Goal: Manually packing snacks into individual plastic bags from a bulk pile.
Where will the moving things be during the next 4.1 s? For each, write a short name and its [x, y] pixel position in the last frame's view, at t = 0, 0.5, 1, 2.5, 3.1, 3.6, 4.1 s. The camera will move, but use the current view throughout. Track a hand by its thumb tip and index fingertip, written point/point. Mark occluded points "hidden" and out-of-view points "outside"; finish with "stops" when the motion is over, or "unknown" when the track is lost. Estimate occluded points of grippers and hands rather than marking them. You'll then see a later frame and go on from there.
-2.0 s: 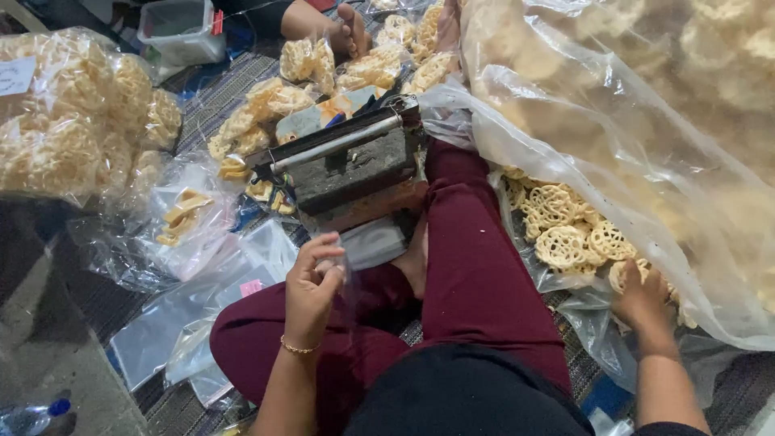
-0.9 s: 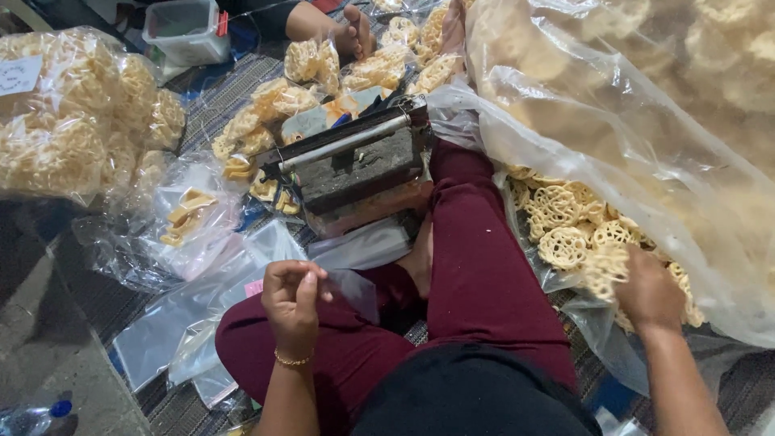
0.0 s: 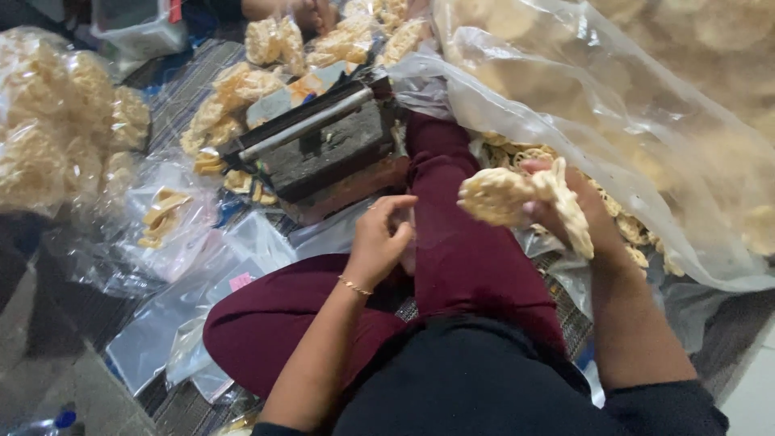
small clear plastic bag: [415, 236] [411, 240] [415, 249] [407, 255] [384, 246] [399, 269] [403, 264]
handful of round lattice crackers: [523, 200] [560, 210] hidden hidden hidden hidden hidden
pair of round lattice crackers: hidden hidden hidden [546, 204] [543, 168] [404, 265] [410, 244]
left hand: [404, 227]/[416, 201] [393, 233]/[404, 208] [389, 238]/[401, 217] [371, 245]/[388, 246] [356, 248]/[369, 238] [386, 267]/[395, 247] [372, 261]/[381, 238]
right hand: [509, 212]/[506, 166] [573, 217]/[584, 203] [532, 214]/[530, 197] [553, 196]/[562, 189] [552, 180]/[556, 168] [429, 266]/[405, 269] [427, 240]/[417, 229]

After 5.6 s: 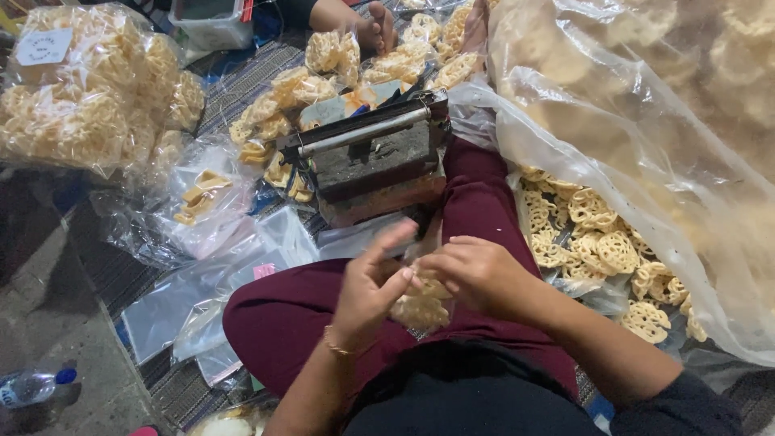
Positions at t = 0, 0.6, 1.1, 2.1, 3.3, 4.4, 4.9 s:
small clear plastic bag: [421, 297] [431, 316] [438, 296] [453, 246] [476, 279] [450, 276] [447, 290]
pair of round lattice crackers: [420, 302] [428, 320] [431, 312] [439, 257] [459, 300] [443, 292] [443, 306]
lattice cracker piece: hidden hidden hidden [492, 218] [478, 236] [450, 255] [453, 265]
left hand: [414, 273]/[412, 219] [434, 319]/[437, 298] [428, 331]/[434, 289] [426, 284]/[427, 246] [448, 318]/[463, 264] [440, 272]/[438, 273] [435, 258]/[448, 259]
right hand: [435, 274]/[419, 264] [441, 287]/[445, 285] [572, 230]/[573, 225] [517, 232]/[510, 213] [495, 228]/[486, 216] [476, 252]/[474, 243] [454, 252]/[452, 247]

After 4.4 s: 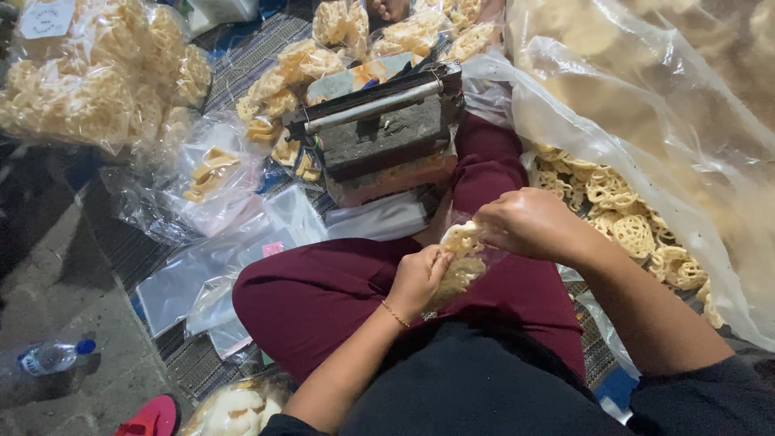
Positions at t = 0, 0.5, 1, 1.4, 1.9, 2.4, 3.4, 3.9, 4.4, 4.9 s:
small clear plastic bag: [460, 260] [458, 273] [455, 220] [450, 221] [453, 292] [439, 243] [440, 210] [417, 177] [418, 181] [426, 229]
pair of round lattice crackers: [453, 276] [453, 290] [447, 230] [444, 238] [448, 307] [432, 260] [421, 206] [398, 169] [401, 173] [404, 212]
lattice cracker piece: [461, 239] [464, 249] [457, 208] [451, 202] [457, 268] [440, 233] hidden hidden hidden hidden
left hand: [450, 256]/[448, 257] [446, 242]/[459, 243] [459, 243]/[431, 200] [444, 239]/[438, 190] [454, 266]/[458, 244] [432, 227]/[436, 198] [386, 199]/[387, 183] [356, 133]/[358, 135] [354, 144]/[354, 145] [394, 179]/[393, 179]
right hand: [488, 236]/[486, 227] [466, 236]/[464, 231] [479, 200]/[477, 194] [468, 197]/[467, 171] [461, 248]/[465, 247] [471, 200]/[465, 191] [468, 206]/[456, 197] [423, 110]/[422, 108] [422, 111]/[426, 109] [392, 175]/[393, 171]

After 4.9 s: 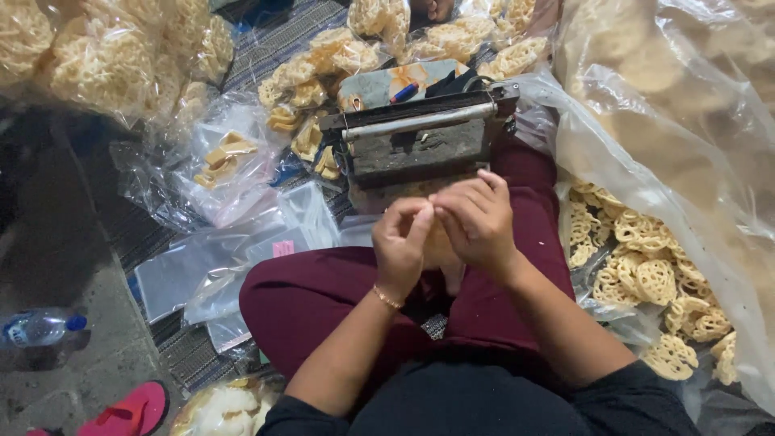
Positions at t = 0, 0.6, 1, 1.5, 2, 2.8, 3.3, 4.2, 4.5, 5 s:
small clear plastic bag: [438, 242] [427, 259] [450, 41] stops
pair of round lattice crackers: [438, 246] [432, 288] hidden hidden hidden hidden hidden hidden hidden hidden
small clear plastic bag: hidden hidden [390, 234] [396, 236] [445, 282] [422, 277] [427, 243] [466, 280] [451, 284] [463, 297]
pair of round lattice crackers: hidden hidden hidden hidden hidden [661, 287] [639, 283] [536, 255] [521, 253] [490, 299]
left hand: [431, 208]/[431, 209] [436, 262]/[422, 243] [434, 245]/[416, 224] [412, 262]/[412, 261] [445, 287]/[437, 285] [341, 251]/[334, 214] [355, 243]/[366, 218] [449, 276]/[469, 283] [433, 265]/[437, 260] [438, 278]/[453, 250]
right hand: [432, 206]/[432, 202] [435, 297]/[449, 262] [608, 180]/[561, 120] [492, 245]/[484, 227] [452, 283]/[454, 280] [483, 290]/[482, 261] [623, 298]/[662, 281] [545, 259]/[550, 238] [536, 259]/[552, 236] [490, 303]/[478, 292]

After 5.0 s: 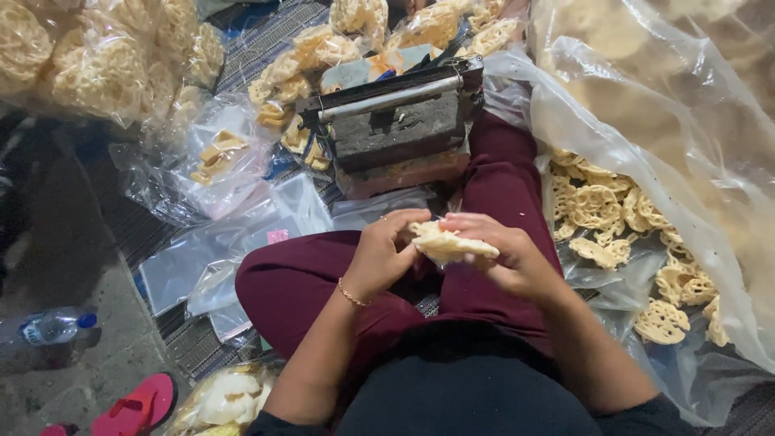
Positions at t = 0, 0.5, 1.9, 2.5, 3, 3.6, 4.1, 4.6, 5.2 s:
small clear plastic bag: [438, 257] [450, 247] [442, 269] [448, 268] [439, 253] [438, 249] [453, 245] [453, 277] [459, 269]
pair of round lattice crackers: [453, 245] [447, 274] [440, 284] [444, 297] [441, 275] [445, 273] [439, 252] [447, 301] [453, 290]
lattice cracker piece: hidden hidden hidden hidden hidden [617, 216] [556, 208] [461, 270] [463, 254]
left hand: [417, 244]/[429, 215] [420, 251]/[434, 230] [434, 299]/[434, 280] [445, 310]/[452, 279] [429, 278]/[427, 239] [430, 278]/[429, 246] [432, 276]/[436, 239] [448, 307]/[457, 263] [463, 271]/[465, 245]
right hand: [460, 256]/[449, 246] [476, 300]/[453, 294] [461, 257]/[458, 248] [588, 217]/[601, 202] [641, 224]/[625, 220] [615, 225]/[612, 227] [557, 216]/[557, 209] [483, 271]/[475, 262] [484, 262]/[477, 237]

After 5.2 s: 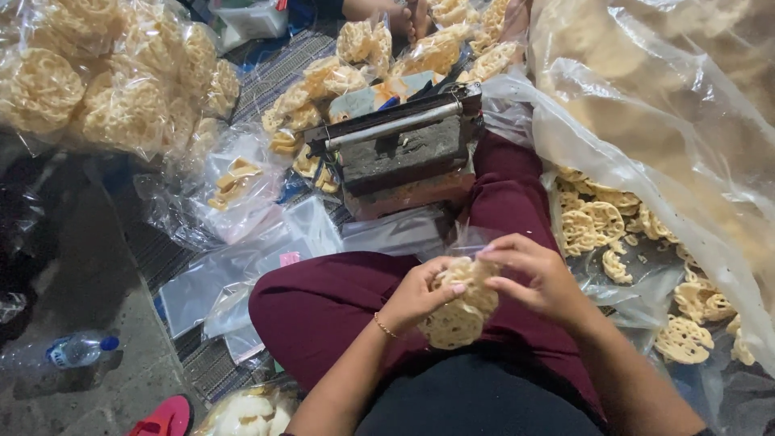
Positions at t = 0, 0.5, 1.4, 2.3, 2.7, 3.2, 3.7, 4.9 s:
small clear plastic bag: [463, 291] [477, 298] [452, 276] [455, 272] [453, 242] [473, 253] [451, 282] [446, 258]
pair of round lattice crackers: [455, 312] [463, 324] [442, 306] [448, 300] [452, 268] [461, 265] [445, 296] [442, 271]
lattice cracker piece: [466, 276] [476, 290] [444, 265] [445, 257] [442, 225] [476, 253] [448, 255] hidden
small cracker fragment: hidden hidden hidden hidden [640, 238] [507, 234] [479, 255] hidden
left hand: [467, 292]/[469, 267] [466, 317]/[475, 281] [443, 290]/[442, 262] [444, 275]/[446, 259] [449, 257]/[449, 235] [466, 281]/[472, 233] [458, 279]/[458, 245] [409, 239]/[416, 232]
right hand: [487, 284]/[479, 258] [643, 250]/[643, 244] [609, 250]/[630, 236] [635, 242]/[646, 244] [642, 245]/[640, 250] [521, 226]/[517, 230] [490, 275]/[479, 252] [499, 235]/[497, 234]

